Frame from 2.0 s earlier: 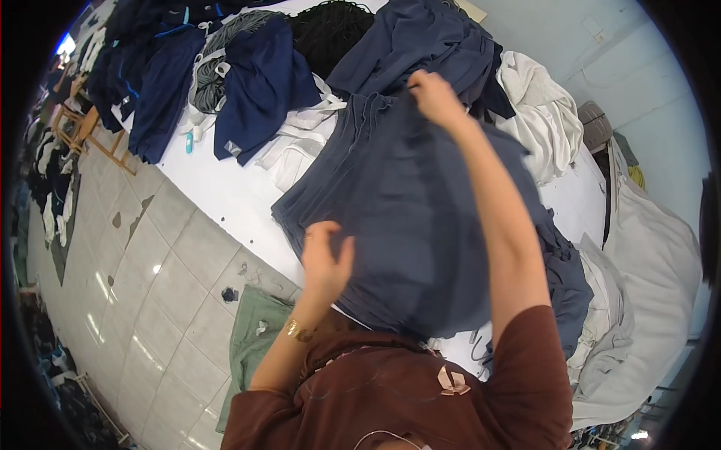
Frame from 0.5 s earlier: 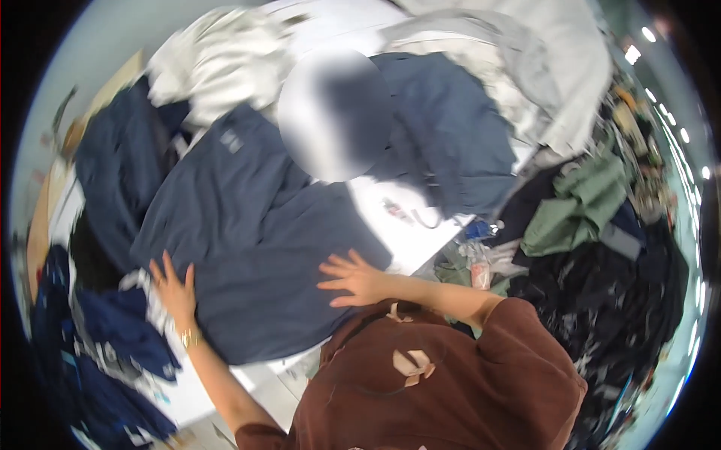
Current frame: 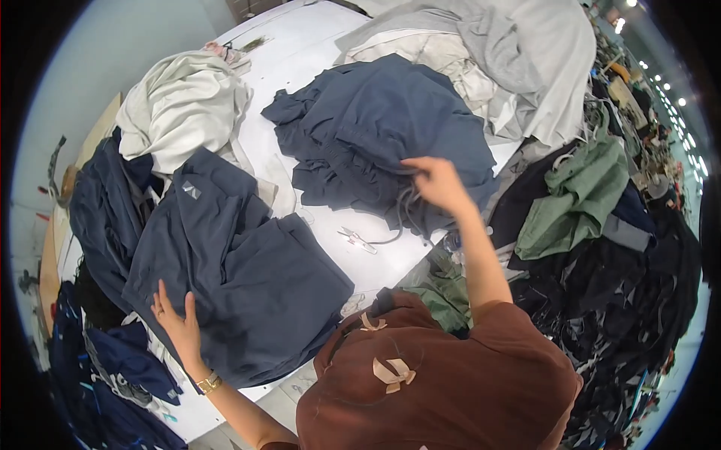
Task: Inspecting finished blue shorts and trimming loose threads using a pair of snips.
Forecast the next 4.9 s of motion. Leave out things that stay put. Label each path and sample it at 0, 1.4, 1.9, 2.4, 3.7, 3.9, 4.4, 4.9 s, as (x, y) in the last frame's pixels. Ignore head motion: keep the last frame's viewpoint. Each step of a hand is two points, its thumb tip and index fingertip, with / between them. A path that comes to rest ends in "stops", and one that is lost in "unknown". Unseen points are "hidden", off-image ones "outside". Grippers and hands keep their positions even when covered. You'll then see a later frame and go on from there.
blue drawstring shorts: (400, 124) (230, 278) (234, 275) (238, 272) (237, 277) (234, 278) (247, 263) (241, 247)
left hand: (185, 296)/(157, 282) (249, 339)/(230, 336) (266, 329)/(231, 337) (277, 337)/(261, 328) (242, 313)/(234, 284) (243, 318)/(232, 282) (234, 315)/(218, 275) (225, 305)/(213, 273)
right hand: (421, 179)/(407, 160) (275, 218)/(271, 216) (284, 227)/(282, 221) (286, 323)/(292, 308) (265, 225)/(269, 246) (239, 232)/(249, 254) (272, 318)/(280, 300) (226, 288)/(225, 282)

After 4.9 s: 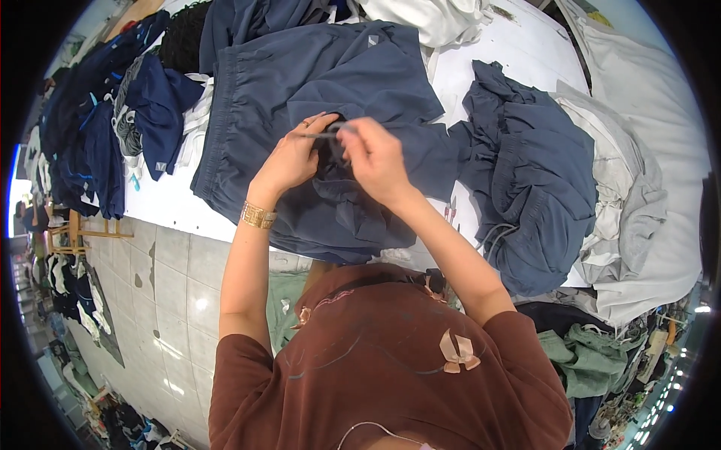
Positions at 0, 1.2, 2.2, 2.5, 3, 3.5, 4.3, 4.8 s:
blue drawstring shorts: (377, 124) outside (455, 93) (316, 141) (321, 127) stops
blue drawstring shorts: (539, 186) (539, 186) (539, 186) (539, 186) (539, 186) (539, 186) (549, 191) (431, 34)

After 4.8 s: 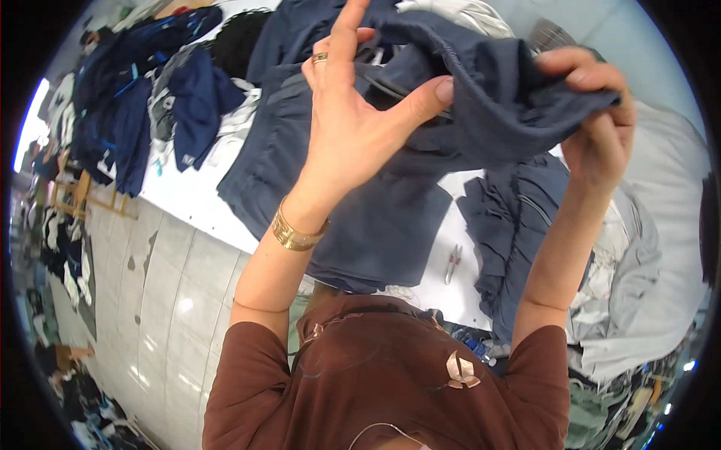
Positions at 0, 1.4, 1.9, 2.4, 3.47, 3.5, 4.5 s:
blue drawstring shorts: (473, 101) (374, 190) (378, 192) (385, 180) (381, 187) (381, 187) (375, 203)
red-handled thread snips: (453, 263) (453, 263) (453, 270) (454, 276) (466, 267) (467, 265) (417, 171)
left hand: (425, 77)/(376, 5) (326, 187)/(314, 186) (353, 178)/(348, 174) (386, 147)/(371, 139) (384, 150)/(381, 150) (384, 147)/(382, 148) (365, 141)/(364, 162)
right hand: (578, 99)/(573, 76) (423, 181)/(420, 172) (398, 179)/(396, 174) (456, 260)/(471, 256) (457, 269)/(471, 266) (459, 266)/(472, 267) (413, 182)/(416, 170)

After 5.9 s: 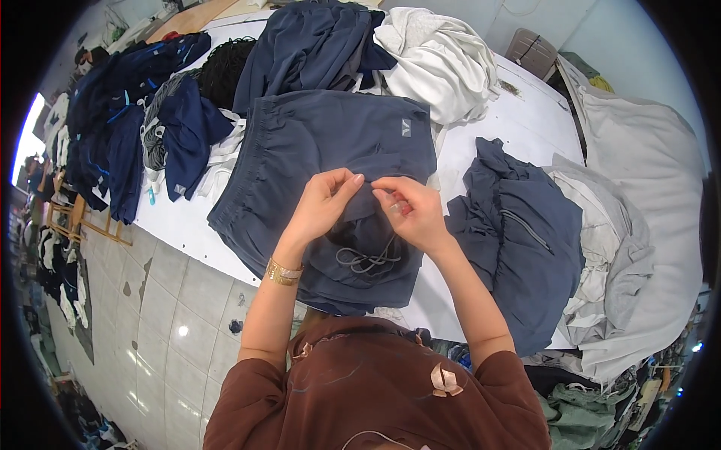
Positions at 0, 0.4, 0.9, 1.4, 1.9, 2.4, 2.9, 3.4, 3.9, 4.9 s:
blue drawstring shorts: (366, 234) (367, 240) (366, 234) (366, 232) (367, 237) (364, 232) (377, 222) (391, 204) (385, 216) (376, 228)
red-handled thread snips: (397, 207) (379, 225) (391, 194) (388, 193) (383, 200) (382, 197) (416, 178) (461, 187) (457, 195) (452, 196)
left hand: (360, 177)/(355, 194) (364, 179)/(361, 193) (362, 175)/(363, 193) (363, 177)/(364, 194) (365, 178)/(368, 180) (364, 179)/(366, 172) (381, 191)/(372, 172) (353, 170)/(347, 165) (337, 161)/(333, 164) (333, 163)/(336, 172)
right hand: (380, 200)/(380, 180) (381, 206)/(380, 191) (381, 201)/(399, 193) (382, 202)/(401, 193) (379, 213)/(399, 200) (380, 208)/(399, 197) (403, 182)/(414, 172) (447, 184)/(435, 184) (445, 186)/(435, 183) (441, 195)/(424, 193)

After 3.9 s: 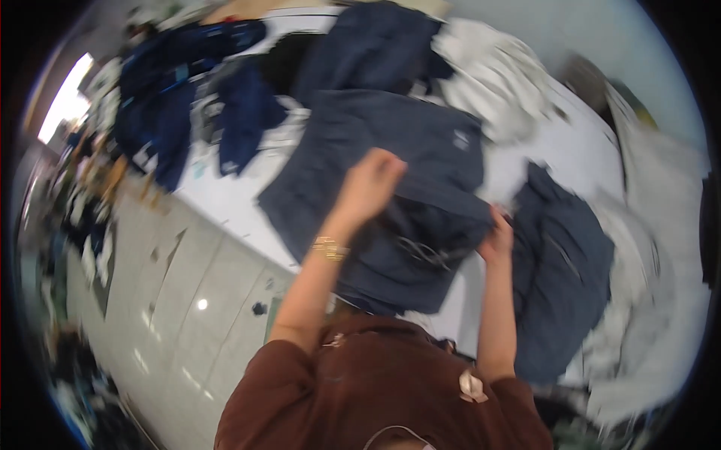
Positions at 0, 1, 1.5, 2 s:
blue drawstring shorts: (434, 225) (424, 235) (424, 230) (410, 235)
red-handled thread snips: (504, 217) (499, 217) (495, 203) (466, 216)
left hand: (399, 164)/(393, 167) (393, 165)/(394, 175) (402, 174)/(402, 184) (394, 197)/(390, 191)
right hand: (494, 206)/(484, 202) (488, 214)/(473, 209) (486, 200)/(473, 202) (452, 215)/(459, 211)

